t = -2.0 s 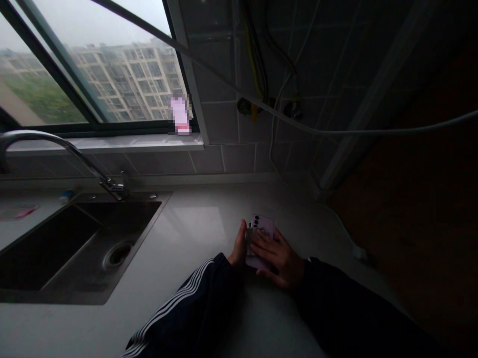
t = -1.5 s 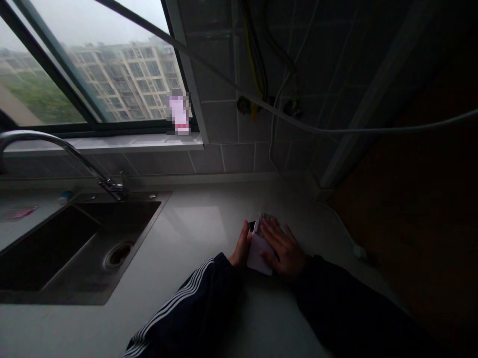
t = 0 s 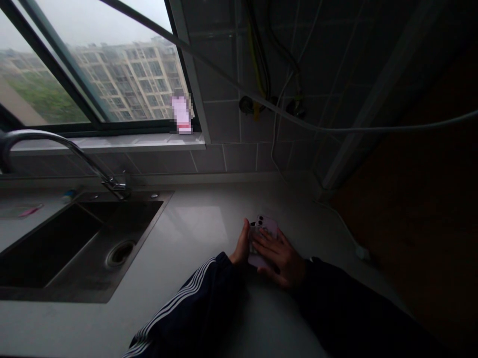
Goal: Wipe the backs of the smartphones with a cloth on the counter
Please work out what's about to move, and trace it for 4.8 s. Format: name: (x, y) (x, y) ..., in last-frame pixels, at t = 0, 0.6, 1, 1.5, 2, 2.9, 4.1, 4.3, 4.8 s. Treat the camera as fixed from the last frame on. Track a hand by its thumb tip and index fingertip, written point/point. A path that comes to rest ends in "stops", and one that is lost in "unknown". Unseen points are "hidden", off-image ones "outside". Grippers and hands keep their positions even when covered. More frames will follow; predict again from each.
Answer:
pink-backed smartphone: (263, 243) (265, 249) (265, 249) (264, 247) (266, 252) (265, 250) (253, 232) stops
small gray cloth: (258, 239) (271, 225) (270, 223) (261, 232) (266, 228) (269, 225) (258, 246) (256, 247) (258, 240)
left hand: (248, 221)/(273, 231) (250, 220)/(275, 227) (249, 222)/(275, 227) (250, 222)/(275, 229) (253, 223)/(278, 230) (250, 222)/(274, 230) (231, 215)/(264, 220) (233, 217)/(265, 223) (231, 219)/(262, 219)
right hand: (259, 269)/(252, 241) (262, 256)/(260, 228) (263, 253)/(260, 228) (262, 261)/(255, 236) (268, 251)/(259, 232) (266, 253)/(259, 231) (265, 255)/(256, 251) (263, 259)/(254, 254) (261, 260)/(253, 246)

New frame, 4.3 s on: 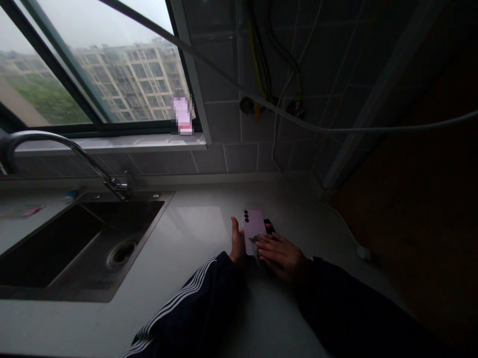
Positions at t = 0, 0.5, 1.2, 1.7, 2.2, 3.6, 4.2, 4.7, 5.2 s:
pink-backed smartphone: (255, 234) (252, 232) (268, 240) (258, 231) (262, 229) (238, 226) stops
small gray cloth: (257, 247) (259, 240) (275, 220) (259, 229) hidden hidden (281, 246) (286, 235) (290, 233)
left hand: (234, 217)/(266, 222) (232, 218)/(263, 218) (261, 227)/(275, 230) (247, 218)/(260, 215) unknown
right hand: (264, 258)/(255, 254) (262, 259)/(254, 245) (264, 253)/(270, 220) (264, 259)/(262, 232) (270, 242)/(268, 234) (261, 256)/(272, 232) (268, 248)/(270, 220) (274, 234)/(275, 219) (277, 229)/(278, 218)

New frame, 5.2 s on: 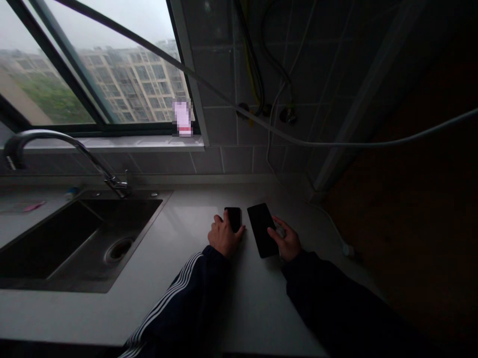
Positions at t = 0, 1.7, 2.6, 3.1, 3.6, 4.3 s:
black smartphone: (263, 230) (261, 242) (264, 250) (263, 241) (253, 237) (264, 247)
small gray cloth: (280, 232) (284, 217) (267, 219) (265, 223) (251, 247) (260, 221)
left hand: (243, 226)/(226, 211) (244, 222)/(273, 234) (251, 225)/(277, 236) (247, 222)/(268, 231) (237, 221)/(259, 226) (251, 227)/(267, 223)
right hand: (268, 227)/(270, 218) (290, 213)/(289, 203) (261, 238)/(258, 217) (264, 231)/(260, 219) (257, 275)/(247, 262) (259, 243)/(259, 217)

